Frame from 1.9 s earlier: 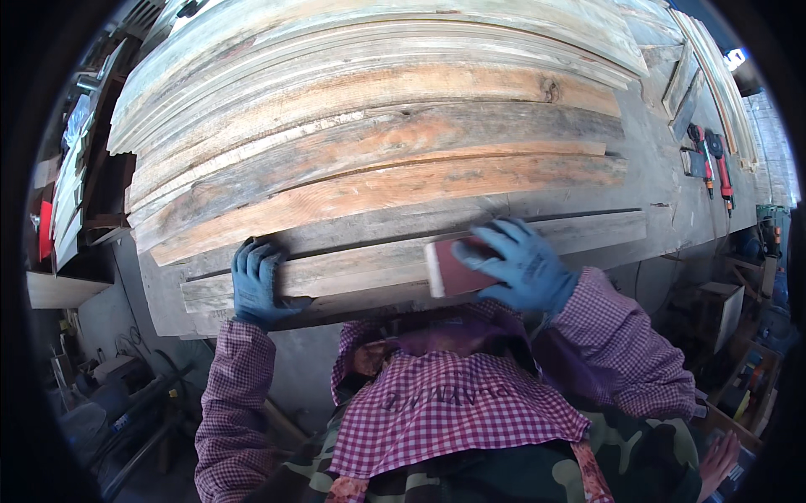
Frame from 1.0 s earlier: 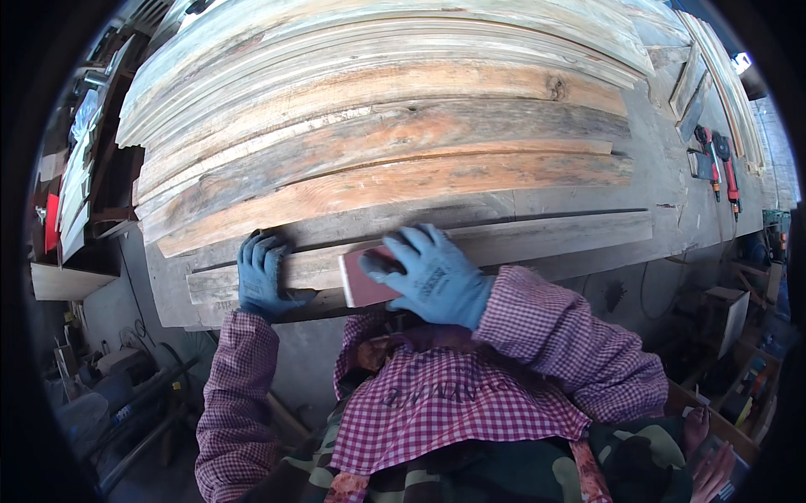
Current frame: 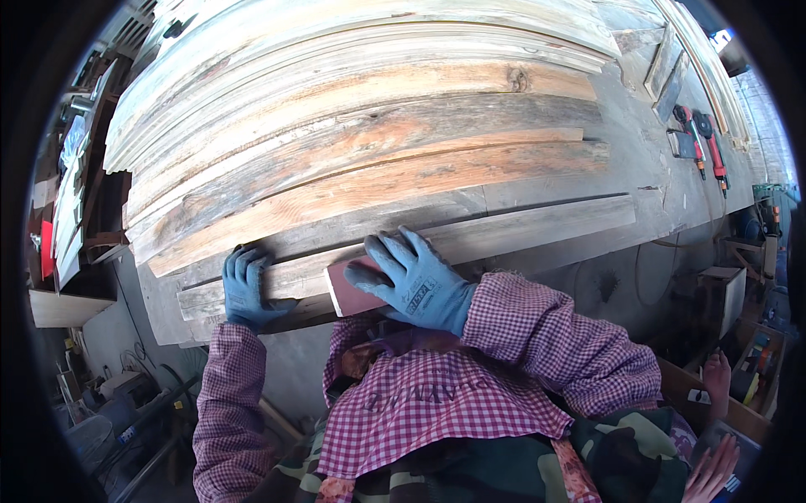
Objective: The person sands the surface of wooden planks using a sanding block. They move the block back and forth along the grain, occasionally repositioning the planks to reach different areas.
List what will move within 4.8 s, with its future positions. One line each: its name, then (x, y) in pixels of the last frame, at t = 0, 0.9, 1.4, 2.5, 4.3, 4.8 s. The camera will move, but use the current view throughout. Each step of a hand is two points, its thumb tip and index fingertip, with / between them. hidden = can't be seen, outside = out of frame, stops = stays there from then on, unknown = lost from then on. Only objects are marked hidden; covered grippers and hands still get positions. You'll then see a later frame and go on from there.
red sanding block: (368, 283) (375, 278) (550, 245) (386, 261) (381, 257) (596, 225)
narrow grey wooden plank: (443, 245) (453, 243) (404, 258) (468, 238) (463, 240) (437, 247)
right hand: (379, 301)/(348, 268) (395, 282)/(363, 258) (550, 263)/(538, 226) (408, 279)/(375, 238) (404, 263)/(377, 233) (586, 249)/(598, 206)

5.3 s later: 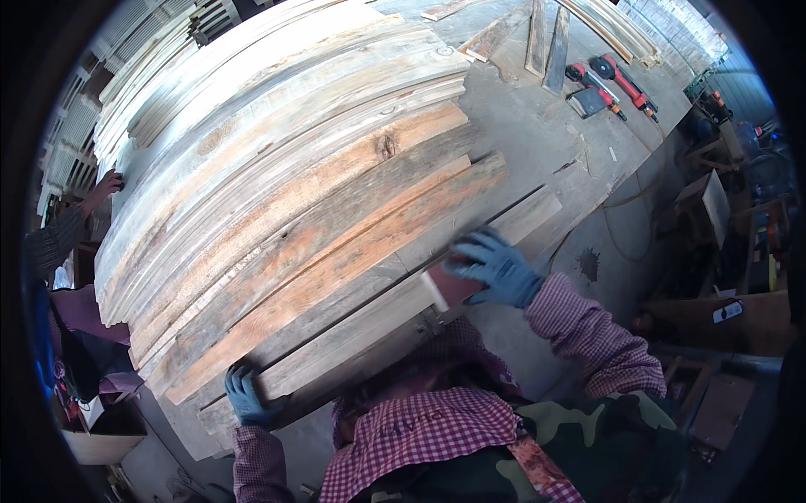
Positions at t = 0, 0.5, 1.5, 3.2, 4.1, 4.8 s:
red sanding block: (456, 282) (306, 357) (334, 340) (236, 426) (207, 425) (212, 405)
narrow grey wooden plank: (384, 319) (381, 315) (303, 355) (339, 337) (319, 343) (321, 339)
left hand: (285, 395)/(252, 370) (325, 375)/(275, 333) (371, 341)/(337, 305) (242, 403)/(207, 407) (217, 405)/(192, 406) (235, 395)/(194, 381)
right hand: (468, 302)/(446, 268) (332, 367)/(298, 327) (393, 264)/(379, 249) (412, 254)/(396, 242) (398, 259)/(385, 244) (396, 257)/(386, 243)

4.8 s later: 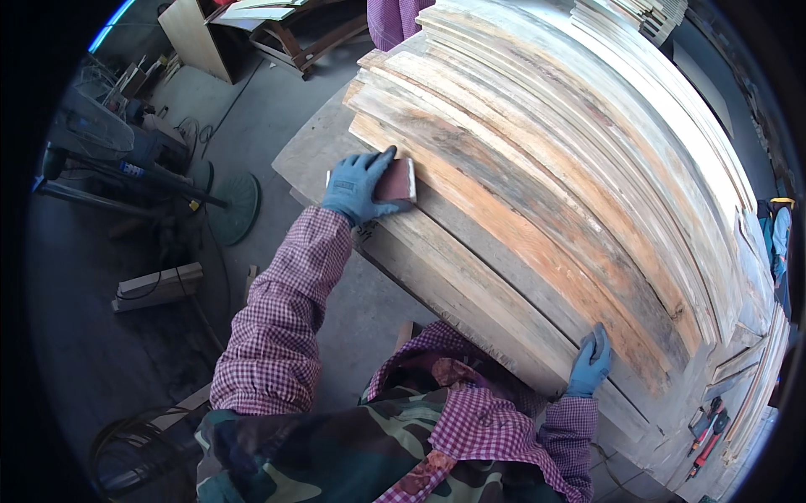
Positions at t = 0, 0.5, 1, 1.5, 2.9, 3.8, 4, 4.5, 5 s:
red sanding block: (374, 184) (507, 317) (374, 184) (524, 326) (528, 324) (512, 313) (516, 313) (529, 317) (527, 311)
narrow grey wooden plank: (485, 285) (463, 269) (488, 293) (474, 282) (547, 354) (542, 347) (540, 350) (541, 343) (545, 348)
left hand: (402, 212)/(396, 154) (508, 359)/(541, 311) (391, 213)/(395, 157) (531, 366)/(557, 320) (525, 365)/(557, 322) (515, 329)/(536, 304) (520, 332)/(541, 305) (533, 330)/(555, 307) (557, 324)/(553, 299)
right hand: (591, 340)/(599, 327) (590, 342)/(597, 330) (585, 341)/(595, 327) (586, 339)/(595, 327) (570, 328)/(581, 319) (560, 327)/(572, 313) (564, 326)/(575, 313) (563, 319)/(576, 306) (563, 332)/(573, 316)

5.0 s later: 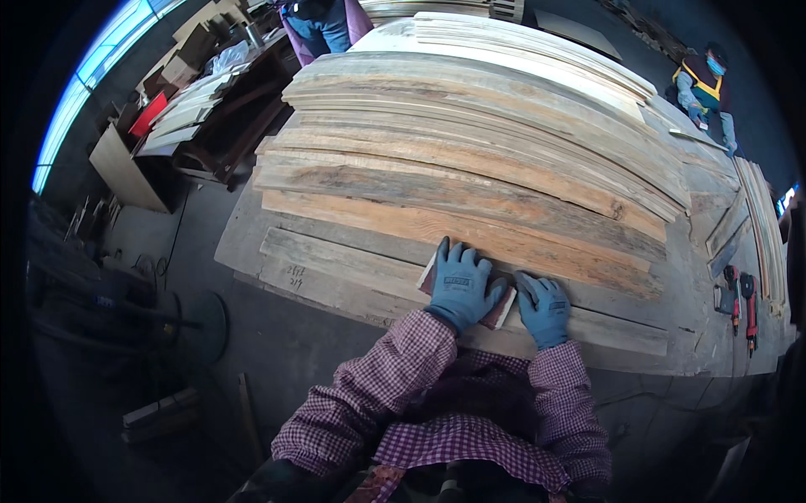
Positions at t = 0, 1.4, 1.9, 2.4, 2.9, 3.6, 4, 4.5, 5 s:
red sanding block: (467, 290) (342, 259) (447, 290) (349, 267) (455, 296) (458, 286) (395, 269) (414, 272) (439, 280)
narrow grey wooden plank: (510, 317) (430, 299) (400, 289) (432, 298) (411, 291) (414, 297) (455, 305) (383, 291) (406, 296)
left hand: (501, 286)/(486, 267) (375, 243)/(372, 239) (484, 286)/(473, 277) (384, 248)/(373, 244) (496, 290)/(482, 284) (498, 276)/(484, 269) (435, 253)/(425, 249) (452, 261)/(442, 252) (481, 273)/(469, 265)
right hand: (519, 293)/(519, 274) (513, 298)/(512, 279) (522, 290)/(520, 270) (517, 286)/(513, 266) (569, 310)/(573, 299) (562, 306)/(569, 303) (566, 308)/(571, 303) (574, 312)/(580, 303) (572, 311)/(577, 304)

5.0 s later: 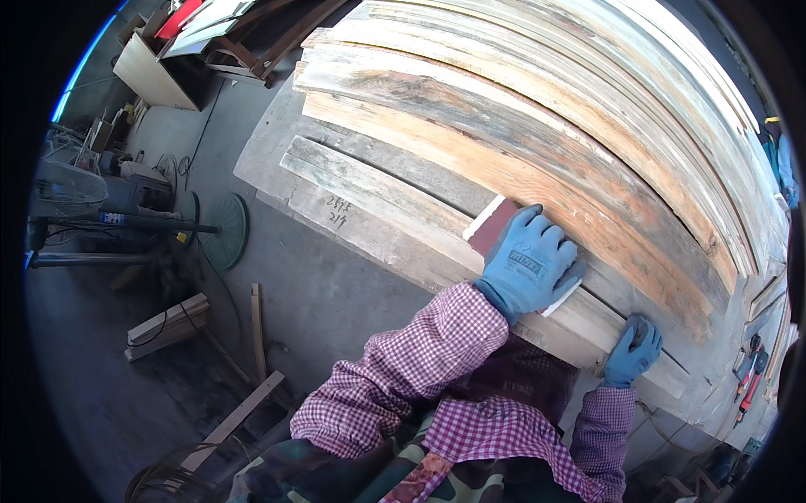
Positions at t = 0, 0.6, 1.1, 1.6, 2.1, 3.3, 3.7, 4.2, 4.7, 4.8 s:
red sanding block: (521, 254) (498, 246) (529, 266) (446, 220) (572, 285) (540, 273) (548, 270) (544, 266) stops
narrow grey wooden plank: (462, 244) (442, 227) (469, 239) (509, 274) (505, 265) (476, 247) (475, 238) (473, 229) (465, 223) (466, 224)
left hand: (573, 264)/(561, 248) (551, 251)/(543, 235) (576, 276)/(564, 260) (496, 204)/(481, 196) (614, 298)/(603, 280) (583, 288)/(574, 273) (589, 289)/(579, 273) stops
right hand: (631, 325)/(637, 320) (631, 325)/(639, 320) (632, 326)/(640, 321) (622, 321)/(633, 320) (622, 323)/(633, 318) (626, 317)/(636, 315) (627, 313)/(635, 310) stops

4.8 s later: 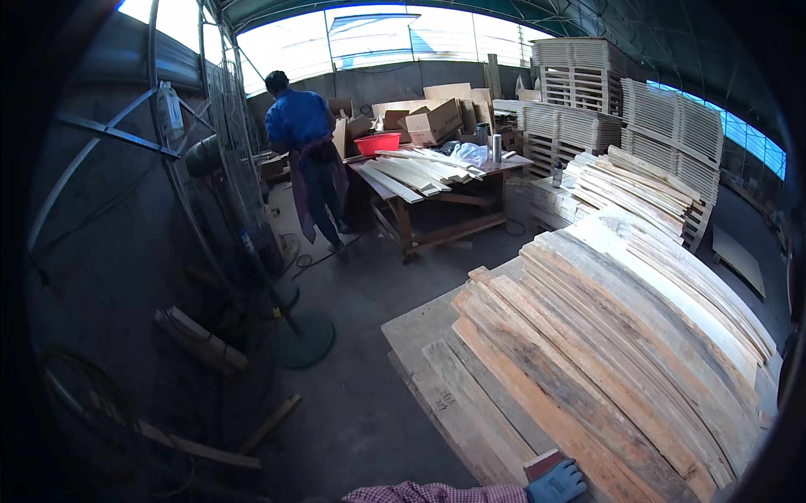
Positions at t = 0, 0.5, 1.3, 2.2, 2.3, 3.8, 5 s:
red sanding block: (552, 479) (554, 485) (557, 486) (556, 486) (555, 486) (498, 430) (511, 462)
narrow grey wooden plank: (509, 446) (512, 452) (514, 455) (512, 455) (513, 457) (529, 478) outside
left hand: outside/(577, 491) (580, 502)/(576, 493) (580, 502)/(579, 491) (579, 500)/(577, 493) (579, 500)/(577, 492) (532, 436)/(523, 430) (543, 467)/(538, 457)

